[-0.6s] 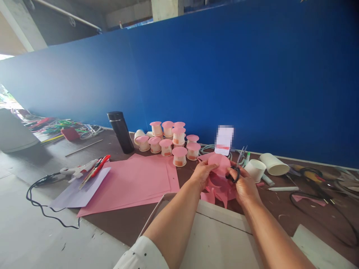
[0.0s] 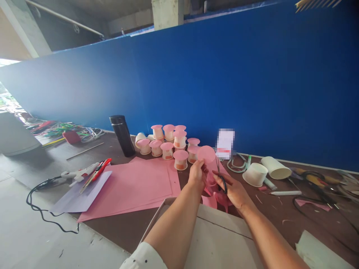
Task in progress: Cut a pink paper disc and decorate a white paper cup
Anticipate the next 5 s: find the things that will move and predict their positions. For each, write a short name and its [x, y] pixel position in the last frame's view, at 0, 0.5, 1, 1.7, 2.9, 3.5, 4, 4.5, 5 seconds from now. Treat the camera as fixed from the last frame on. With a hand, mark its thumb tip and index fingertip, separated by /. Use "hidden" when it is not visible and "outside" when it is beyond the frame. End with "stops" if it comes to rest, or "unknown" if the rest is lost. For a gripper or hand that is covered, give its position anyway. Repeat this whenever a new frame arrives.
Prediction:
black-handled scissors: [221, 176] [218, 177] [218, 178] [218, 179] [217, 180] [241, 188] [242, 189] [237, 189] [239, 192]
pink paper disc: [206, 155] [210, 155] [211, 156] [211, 157] [209, 158] [204, 157] [211, 157] [220, 159] [235, 149]
left hand: [205, 158]/[202, 162] [209, 159]/[207, 161] [210, 160]/[207, 162] [210, 160]/[208, 162] [208, 159]/[204, 165] [205, 159]/[202, 164] [211, 158]/[207, 163] [219, 161]/[213, 165] [238, 158]/[231, 159]
right hand: [214, 177]/[213, 172] [211, 180]/[209, 174] [212, 181]/[209, 175] [212, 179]/[209, 176] [211, 181]/[209, 177] [236, 188]/[244, 190] [244, 191]/[244, 184] [243, 195]/[241, 191] [244, 183]/[241, 177]

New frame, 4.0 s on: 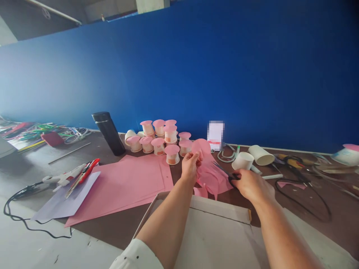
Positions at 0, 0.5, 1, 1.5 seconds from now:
black-handled scissors: [231, 177] [226, 178] [228, 180] [221, 172]
pink paper disc: [201, 149] [209, 151] [220, 139] [208, 160]
left hand: [200, 150]/[197, 155] [207, 152]/[203, 157] [223, 148]/[217, 149] [210, 168]/[205, 167]
right hand: [233, 179]/[233, 172] [232, 183]/[230, 179] [232, 171]/[230, 167] [218, 185]/[217, 183]

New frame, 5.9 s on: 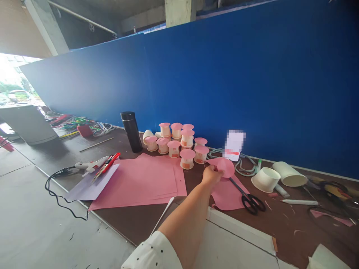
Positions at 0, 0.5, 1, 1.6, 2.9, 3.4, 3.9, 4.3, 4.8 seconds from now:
pink paper disc: [225, 167] [230, 172] [234, 176] [231, 191] stops
white and blue glue tube: [281, 191] [281, 191] [281, 191] [281, 191] [284, 187] [285, 185] [261, 177] [240, 169] [235, 174]

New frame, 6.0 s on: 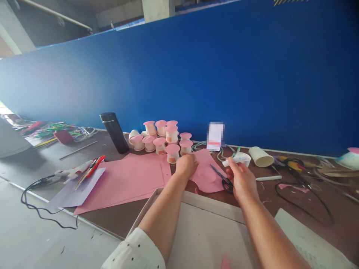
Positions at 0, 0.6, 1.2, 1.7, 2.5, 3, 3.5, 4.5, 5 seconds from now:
white and blue glue tube: [234, 161] [223, 164] [222, 164] [220, 165] [219, 166] [216, 169] [213, 171] [210, 171] [209, 173]
left hand: [198, 161]/[195, 162] [204, 181]/[204, 175] [203, 182]/[204, 175] [206, 185]/[207, 178] [207, 178]/[205, 177] [204, 174]/[204, 174] [205, 173]/[205, 175] [203, 174]/[207, 175] [202, 175]/[206, 177]
right hand: [230, 159]/[228, 164] [218, 161]/[215, 164] [217, 162]/[216, 163] [214, 163]/[213, 165] [213, 164]/[213, 166] [210, 173]/[212, 172] [207, 175]/[209, 174] [207, 176]/[207, 176] [206, 180]/[207, 177]

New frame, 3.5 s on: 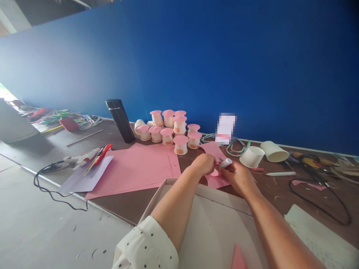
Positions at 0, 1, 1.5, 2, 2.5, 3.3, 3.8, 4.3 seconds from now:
right hand: [218, 167]/[219, 166] [217, 169]/[217, 168] [217, 172]/[216, 170] [219, 173]/[220, 172] [217, 168]/[219, 166] [219, 174]/[219, 170] [219, 175]/[220, 172] [222, 169]/[226, 169]

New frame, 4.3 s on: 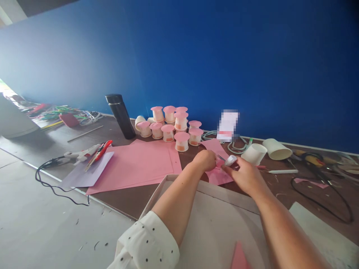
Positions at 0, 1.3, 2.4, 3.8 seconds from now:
white and blue glue tube: [229, 161] [236, 157] [223, 161] [250, 160]
right hand: [224, 166]/[228, 166] [227, 160]/[231, 161] [219, 167]/[221, 166] [243, 159]/[245, 165]

